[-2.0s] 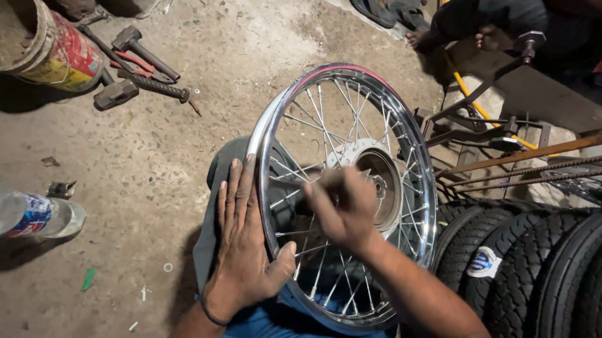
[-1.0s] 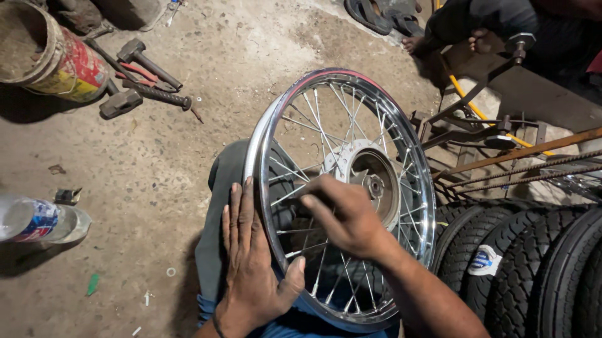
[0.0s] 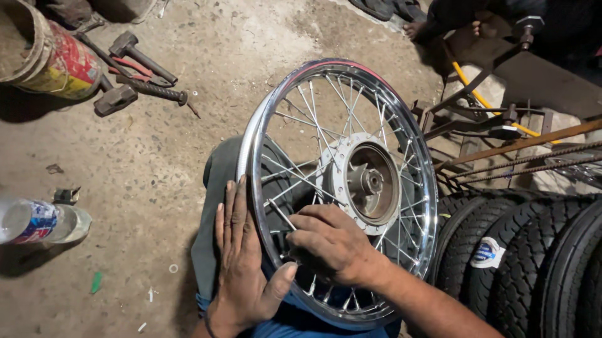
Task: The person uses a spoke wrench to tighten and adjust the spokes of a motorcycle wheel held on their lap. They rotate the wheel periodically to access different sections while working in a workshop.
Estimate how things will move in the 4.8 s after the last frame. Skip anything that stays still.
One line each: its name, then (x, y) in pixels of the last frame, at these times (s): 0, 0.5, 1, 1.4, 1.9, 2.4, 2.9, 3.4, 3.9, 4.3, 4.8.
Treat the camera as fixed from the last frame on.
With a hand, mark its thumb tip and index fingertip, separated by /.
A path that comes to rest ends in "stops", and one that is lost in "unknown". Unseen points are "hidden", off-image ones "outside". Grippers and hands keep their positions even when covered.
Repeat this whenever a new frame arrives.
chrome spoked motorcycle wheel: (342, 192) (345, 197) (343, 193) (345, 194) (338, 192) (325, 185) (328, 186) (336, 188) (341, 195) stops
flat metal spoke wrench: (290, 223) (284, 168) (287, 219) (299, 239) (314, 197) (313, 200) (300, 191) (286, 244) (284, 181) (291, 226) (303, 223)
left hand: (296, 267)/(248, 191) (297, 262)/(249, 190) (293, 262)/(246, 192) (309, 277)/(247, 209) (282, 253)/(240, 185) (289, 255)/(246, 188) (288, 257)/(248, 191) (267, 261)/(246, 191) (268, 252)/(250, 191) (266, 253)/(246, 193) (316, 280)/(249, 212)
right hand: (299, 252)/(296, 232) (281, 162)/(288, 161) (296, 252)/(290, 229) (294, 233)/(296, 216) (304, 194)/(295, 182) (317, 192)/(309, 198) (299, 179)/(297, 189) (273, 247)/(278, 228) (289, 169)/(285, 175) (281, 230)/(286, 214) (303, 229)/(302, 217)

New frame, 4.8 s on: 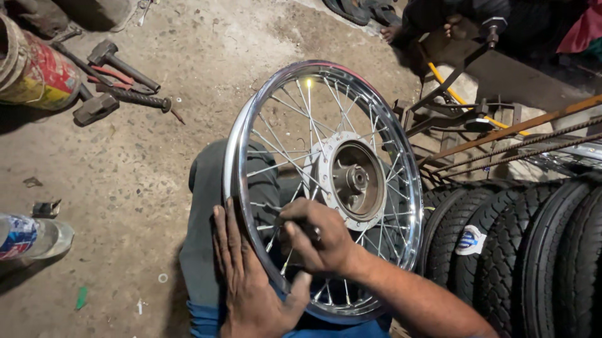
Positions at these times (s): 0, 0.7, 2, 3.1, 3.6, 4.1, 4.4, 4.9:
chrome spoked motorcycle wheel: (327, 190) (313, 178) (324, 177) (329, 180) (316, 181) (318, 180) (306, 176) (309, 186)
flat metal spoke wrench: (292, 220) (313, 191) (274, 159) (283, 210) (283, 185) (283, 191) (291, 184) (256, 166)
left hand: (306, 274)/(238, 211) (285, 245)/(237, 186) (284, 236)/(239, 178) (300, 264)/(235, 194) (267, 228)/(216, 164) (260, 245)/(215, 182) (255, 243)/(208, 186) (252, 243)/(204, 185)
right hand: (291, 226)/(290, 215) (316, 184)/(310, 185) (272, 145)/(270, 152) (273, 219)/(268, 200) (271, 189)/(265, 174) (279, 189)/(274, 182) (291, 180)/(289, 176) (244, 166)/(251, 161)

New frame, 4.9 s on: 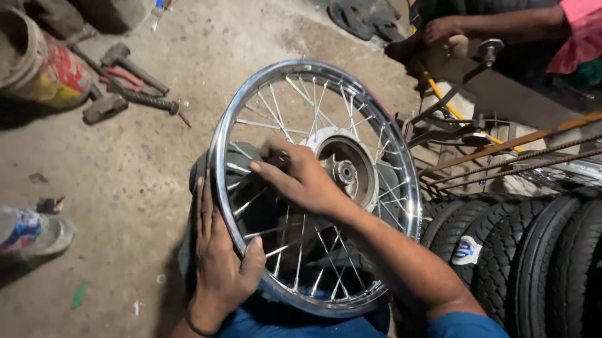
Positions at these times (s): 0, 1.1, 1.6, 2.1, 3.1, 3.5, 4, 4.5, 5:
chrome spoked motorcycle wheel: (317, 188) (332, 189) (333, 187) (335, 189) (334, 184) (336, 186) (326, 185) stops
flat metal spoke wrench: (267, 167) (271, 176) (265, 186) (262, 211) (269, 170) (293, 176) (403, 188) (412, 190) (409, 192)
left hand: (261, 240)/(217, 183) (267, 237)/(224, 179) (268, 240)/(228, 178) (271, 239)/(231, 178) (272, 232)/(227, 172) (288, 240)/(232, 180) (283, 253)/(230, 191) (284, 249)/(230, 191) (284, 245)/(231, 182)
right hand: (256, 166)/(262, 163) (265, 183)/(269, 173) (262, 205)/(268, 196) (271, 237)/(270, 211) (266, 179)/(279, 173) (281, 191)/(289, 185) (396, 178)/(401, 176) (407, 187)/(411, 177) (407, 189)/(409, 183)

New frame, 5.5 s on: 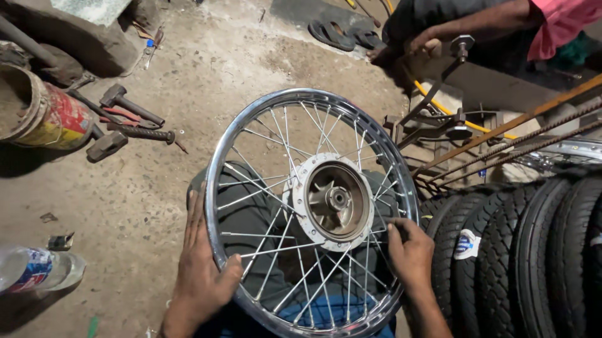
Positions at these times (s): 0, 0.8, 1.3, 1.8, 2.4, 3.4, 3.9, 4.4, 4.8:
chrome spoked motorcycle wheel: (312, 212) (316, 211) (301, 203) (302, 205) (308, 211) (314, 209) stops
flat metal spoke wrench: (393, 230) (338, 193) (293, 200) (247, 174) (254, 183) (268, 225) (245, 182) (245, 225) (243, 222)
left hand: (235, 259)/(205, 196) (248, 252)/(214, 203) (250, 258)/(216, 201) (250, 261)/(217, 205) (249, 258)/(219, 207) (252, 259)/(220, 207) (250, 259)/(218, 207) (248, 262)/(218, 210) (247, 263)/(218, 212)
right hand: (391, 227)/(393, 222) (348, 194)/(339, 186) (297, 200)/(291, 199) (248, 152)/(248, 166) (252, 167)/(259, 176) (263, 230)/(267, 220) (239, 173)/(247, 173) (241, 250)/(262, 241) (236, 251)/(259, 240)

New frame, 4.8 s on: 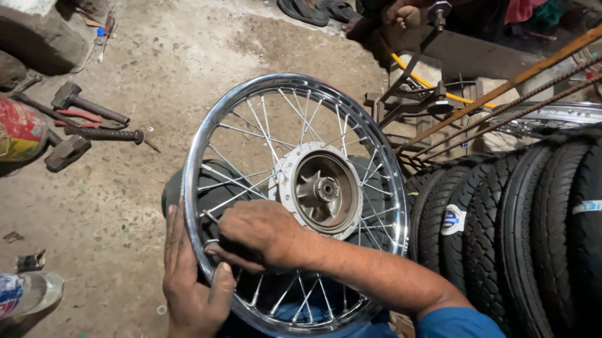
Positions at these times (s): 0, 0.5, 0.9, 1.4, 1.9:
chrome spoked motorcycle wheel: (296, 204) (296, 202) (296, 203) (307, 222) (304, 185)
flat metal spoke wrench: (216, 223) (287, 220) (395, 232) (409, 239) (428, 226)
left hand: (226, 265)/(188, 214) (225, 263)/(189, 214) (230, 259)/(189, 207) (213, 299)/(185, 246) (185, 277)/(151, 213)
right hand: (212, 254)/(236, 240) (270, 218)/(271, 219) (384, 223)/(386, 215) (394, 230)/(393, 222) (411, 209)/(409, 201)

